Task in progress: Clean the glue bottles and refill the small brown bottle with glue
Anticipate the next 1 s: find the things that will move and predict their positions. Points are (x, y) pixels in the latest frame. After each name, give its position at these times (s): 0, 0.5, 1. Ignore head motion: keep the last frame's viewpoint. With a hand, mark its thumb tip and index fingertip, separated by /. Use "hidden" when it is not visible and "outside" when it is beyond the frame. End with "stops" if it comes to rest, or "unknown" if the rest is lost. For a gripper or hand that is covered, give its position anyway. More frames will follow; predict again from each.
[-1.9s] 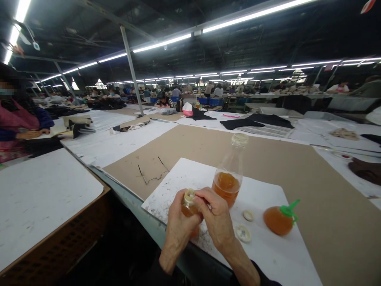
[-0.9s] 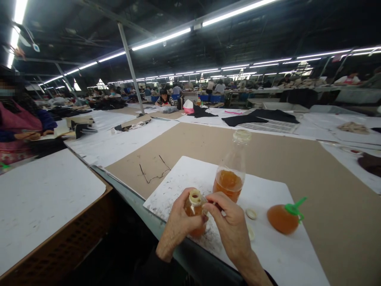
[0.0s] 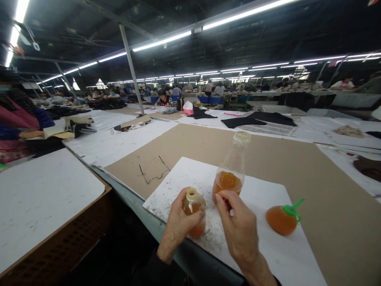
right hand: (218, 198)/(215, 200) (218, 198)/(214, 198) (221, 208)/(218, 208)

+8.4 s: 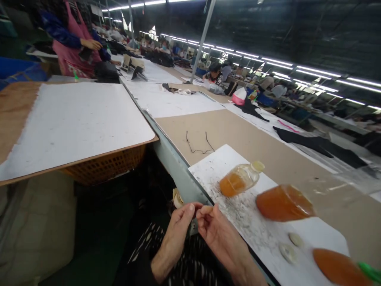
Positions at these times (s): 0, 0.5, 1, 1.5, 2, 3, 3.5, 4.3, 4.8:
small brown glue bottle: (239, 180) (239, 180) (239, 180) (239, 180) (239, 180) (241, 177) (241, 177) (223, 177) (174, 188)
large clear plastic glue bottle: (307, 199) (307, 199) (307, 199) (307, 199) (307, 199) (307, 199) (307, 199) (293, 191) (259, 179)
large white bottle cap: (289, 253) (289, 253) (289, 253) (305, 262) outside (281, 234) stops
left hand: (194, 204)/(203, 208) (229, 220)/(228, 232) (269, 248)/(251, 254) (334, 256)/(330, 254) (362, 283)/(380, 270) (253, 195)/(240, 167) (253, 196)/(239, 168) (237, 195)/(227, 169) (190, 205)/(178, 176)
right hand: (219, 202)/(205, 211) (240, 266)/(231, 261) (318, 275)/(319, 277) (319, 272)/(312, 255) outside (327, 270)/(323, 281) outside (317, 169)/(316, 168) (267, 164)/(266, 161)

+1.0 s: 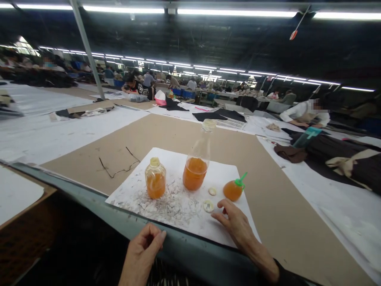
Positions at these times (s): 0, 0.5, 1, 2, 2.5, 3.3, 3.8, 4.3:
small brown glue bottle: (155, 180) (155, 180) (155, 180) (156, 176) (157, 177) (129, 192) (50, 257) (69, 252)
large clear plastic glue bottle: (198, 158) (198, 158) (198, 158) (198, 158) (198, 158) (189, 165) (163, 172) (151, 178)
large white bottle cap: (208, 206) (213, 207) (238, 139) (204, 197) (204, 197) (204, 197) (204, 197) hidden
left hand: (166, 230)/(159, 246) (194, 202)/(193, 203) (211, 206)/(214, 192) (161, 189)/(149, 170) (164, 188)/(149, 171) (136, 204)/(125, 183) (55, 269)/(47, 239) (71, 274)/(52, 252)
right hand: (214, 213)/(217, 212) (212, 211)/(211, 201) (235, 146)/(234, 131) (215, 206)/(216, 214) (203, 147)/(207, 135) (168, 150)/(172, 148) (126, 169)/(129, 165) (104, 199)/(97, 195)

